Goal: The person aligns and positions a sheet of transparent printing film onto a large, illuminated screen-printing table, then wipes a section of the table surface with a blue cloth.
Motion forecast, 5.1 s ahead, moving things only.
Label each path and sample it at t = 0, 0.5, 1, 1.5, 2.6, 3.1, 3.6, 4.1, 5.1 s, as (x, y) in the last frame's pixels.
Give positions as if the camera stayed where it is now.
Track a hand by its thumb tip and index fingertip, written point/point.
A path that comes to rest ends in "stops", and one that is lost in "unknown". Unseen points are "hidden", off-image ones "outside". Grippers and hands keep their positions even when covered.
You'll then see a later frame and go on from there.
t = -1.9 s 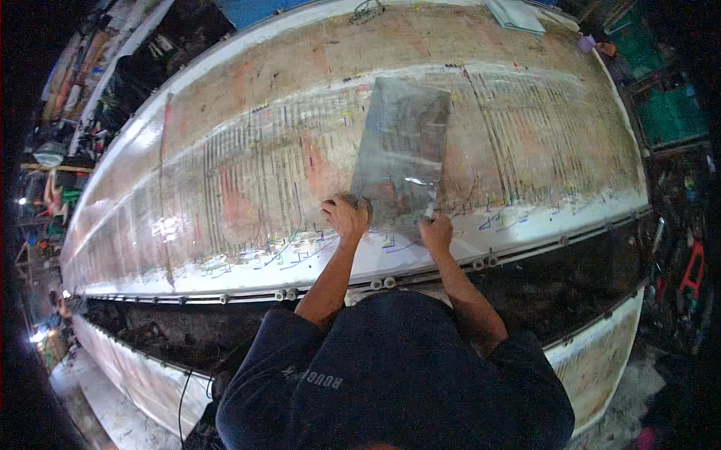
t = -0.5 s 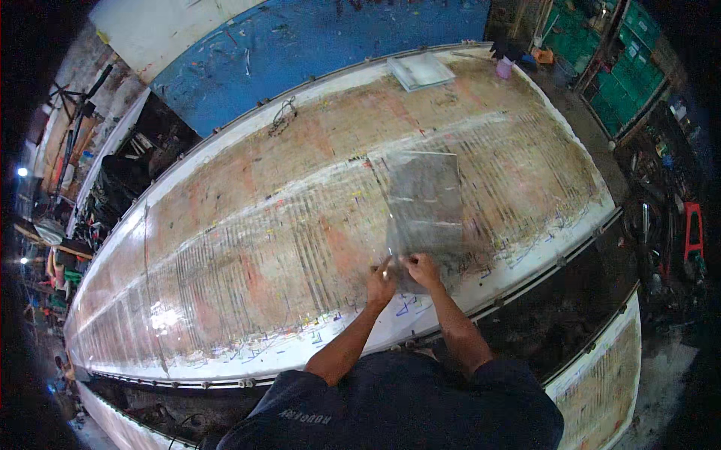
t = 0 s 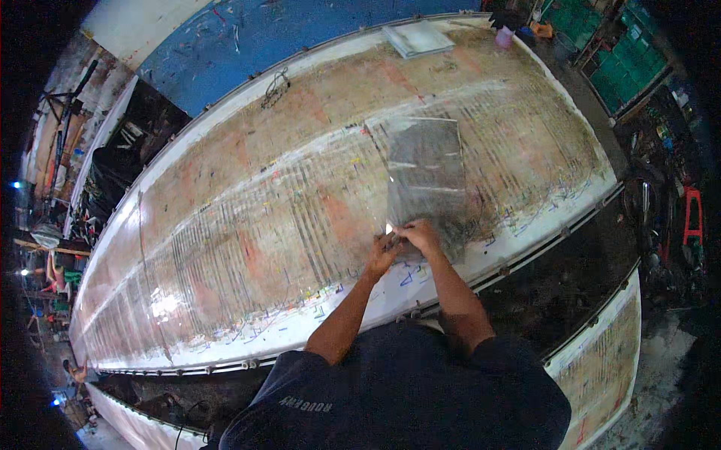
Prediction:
left hand: (401, 246)/(395, 233) (395, 244)/(391, 233) (402, 243)/(399, 231) (402, 246)/(397, 246) (391, 246)/(385, 249) (388, 250)/(379, 246) (382, 248)/(383, 250) (380, 248)/(385, 248) (435, 254)/(432, 250)
right hand: (395, 231)/(406, 233) (393, 226)/(397, 227) (401, 220)/(407, 229) (409, 243)/(409, 238) (398, 252)/(401, 247) (393, 259)/(395, 248) (405, 255)/(401, 245) (422, 257)/(418, 249) (449, 256)/(457, 250)

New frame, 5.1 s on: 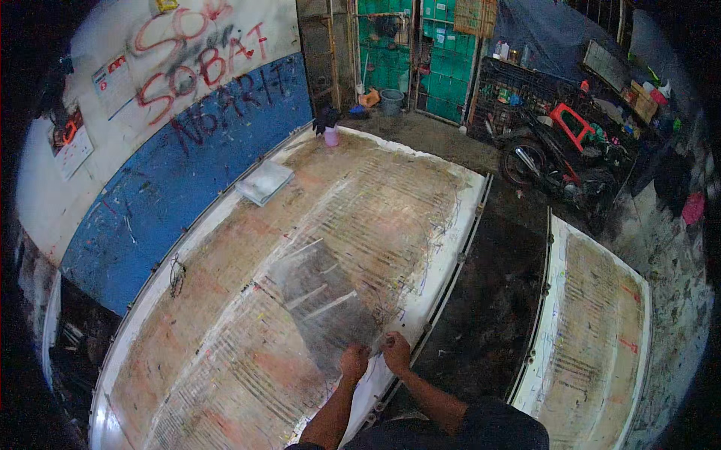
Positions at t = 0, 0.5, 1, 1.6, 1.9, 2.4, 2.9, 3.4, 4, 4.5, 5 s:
stack of grayish transparent film sheets: (327, 306) (320, 313) (344, 298) (324, 307) (322, 299) (326, 307) (326, 305) (326, 307) (326, 309) (326, 308) (332, 306)
left hand: (371, 351)/(367, 349) (371, 354)/(367, 349) (378, 350)/(374, 343) (365, 334)/(359, 335) (365, 325)/(364, 333) (364, 309)/(354, 315) (364, 301)/(352, 310) (360, 311)/(354, 315) (357, 310)/(353, 318) (365, 328)/(354, 327) (326, 373)/(323, 373)
right hand: (384, 345)/(387, 337) (377, 335)/(379, 342) (390, 333)/(389, 332) (363, 350)/(362, 344) (375, 324)/(365, 325) (364, 299)/(358, 304) (369, 299)/(361, 306) (363, 300)/(359, 306) (372, 334)/(370, 337) (369, 334)/(368, 339) (344, 309)/(340, 317)

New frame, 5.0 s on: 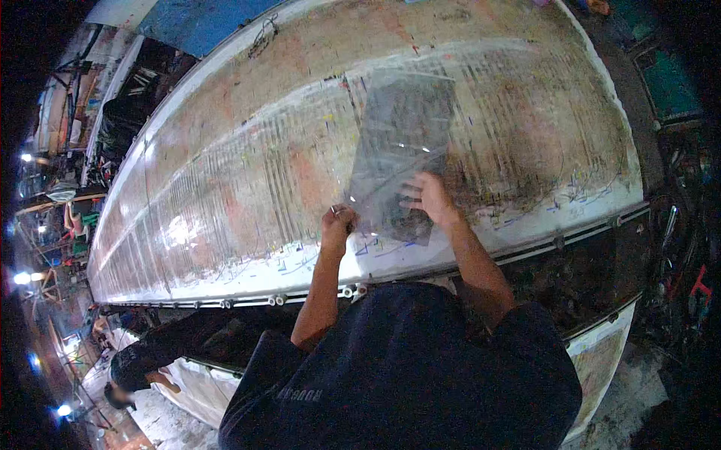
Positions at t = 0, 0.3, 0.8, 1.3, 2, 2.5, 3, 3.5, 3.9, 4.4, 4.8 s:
left hand: (345, 217)/(343, 214) (363, 218)/(359, 213) (371, 76)/(377, 74) (389, 105)/(389, 104) (396, 140)/(403, 138) (397, 139)/(413, 134) (403, 149)/(412, 136) (417, 143)/(421, 131) (421, 137)/(428, 122) (424, 132)/(424, 115) (424, 139)/(427, 119)
right hand: (410, 171)/(401, 172) (433, 124)/(432, 122) (432, 130)/(444, 114) (414, 106)/(420, 104) (411, 136)/(408, 132) (410, 138)/(419, 132) (426, 142)/(433, 133) (423, 139)/(433, 135) (436, 124)/(440, 122) (438, 126)/(439, 115) (426, 124)/(432, 117)

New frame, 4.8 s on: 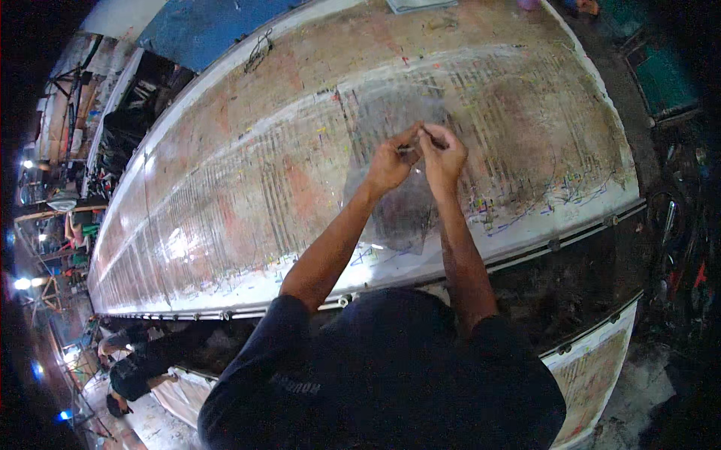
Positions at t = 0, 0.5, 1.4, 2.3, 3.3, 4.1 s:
stack of grayish transparent film sheets: (394, 164) (392, 181) (396, 166) stops
left hand: (419, 149)/(422, 129) (388, 235)/(393, 234) (406, 235)/(410, 233) (408, 230)/(404, 223) (418, 236)/(415, 235) (431, 240)/(427, 237)
right hand: (421, 134)/(427, 127) (405, 109)/(410, 107) (413, 242)/(418, 239) (418, 252)/(416, 242) (422, 247)/(423, 244) (443, 240)/(437, 238)

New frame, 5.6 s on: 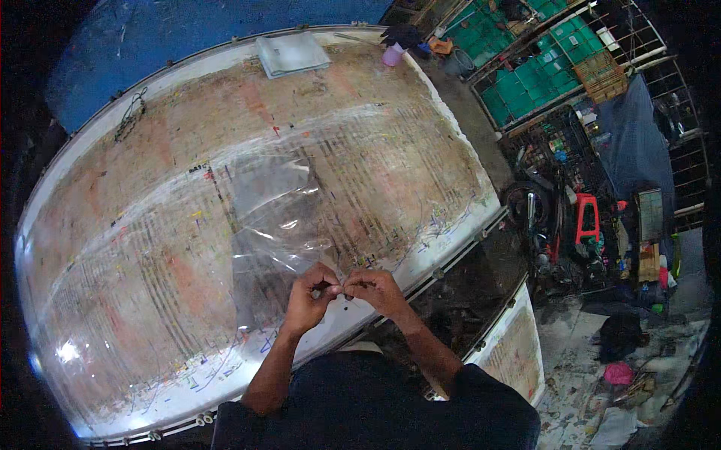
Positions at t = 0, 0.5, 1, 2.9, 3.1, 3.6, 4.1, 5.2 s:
single clear film sheet: (284, 225) (291, 222) (296, 231) (300, 241) (298, 243) (299, 243) (299, 243) (293, 251)
left hand: (339, 289)/(335, 287) (338, 286)/(334, 283) (334, 287)/(331, 287) (348, 288)/(344, 288) (346, 288)/(343, 288) (346, 288)/(343, 289) (345, 288)/(342, 288) (306, 308)/(305, 309)
right hand: (346, 291)/(343, 289) (345, 287)/(345, 285) (341, 293)/(341, 287) (355, 290)/(351, 288) (354, 292)/(350, 288) (354, 290)/(351, 290) (354, 291)/(351, 292) (308, 307)/(306, 304)

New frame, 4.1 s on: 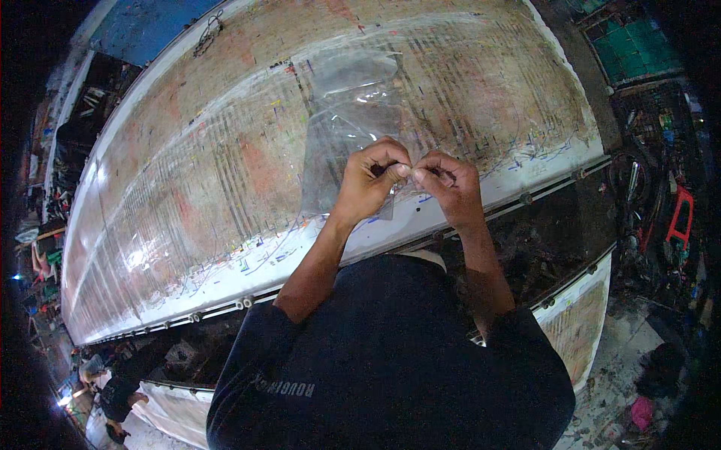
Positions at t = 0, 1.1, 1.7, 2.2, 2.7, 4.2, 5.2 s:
stack of grayish transparent film sheets: (353, 132) (353, 132) (350, 143) (354, 133) (353, 130) (247, 193) (247, 193)
single clear film sheet: (363, 112) (362, 129) (354, 134) outside outside (220, 244) (229, 240)
left hand: (409, 171)/(406, 169) (368, 192)/(368, 195) (325, 208)/(322, 211) (314, 209)/(305, 208) (304, 166)/(314, 170) (202, 289)/(192, 272) (204, 246)/(202, 250)
right hand: (418, 174)/(415, 175) (369, 191)/(369, 189) (365, 167)/(367, 164) outside outside (267, 218)/(272, 218) (254, 244)/(263, 236)

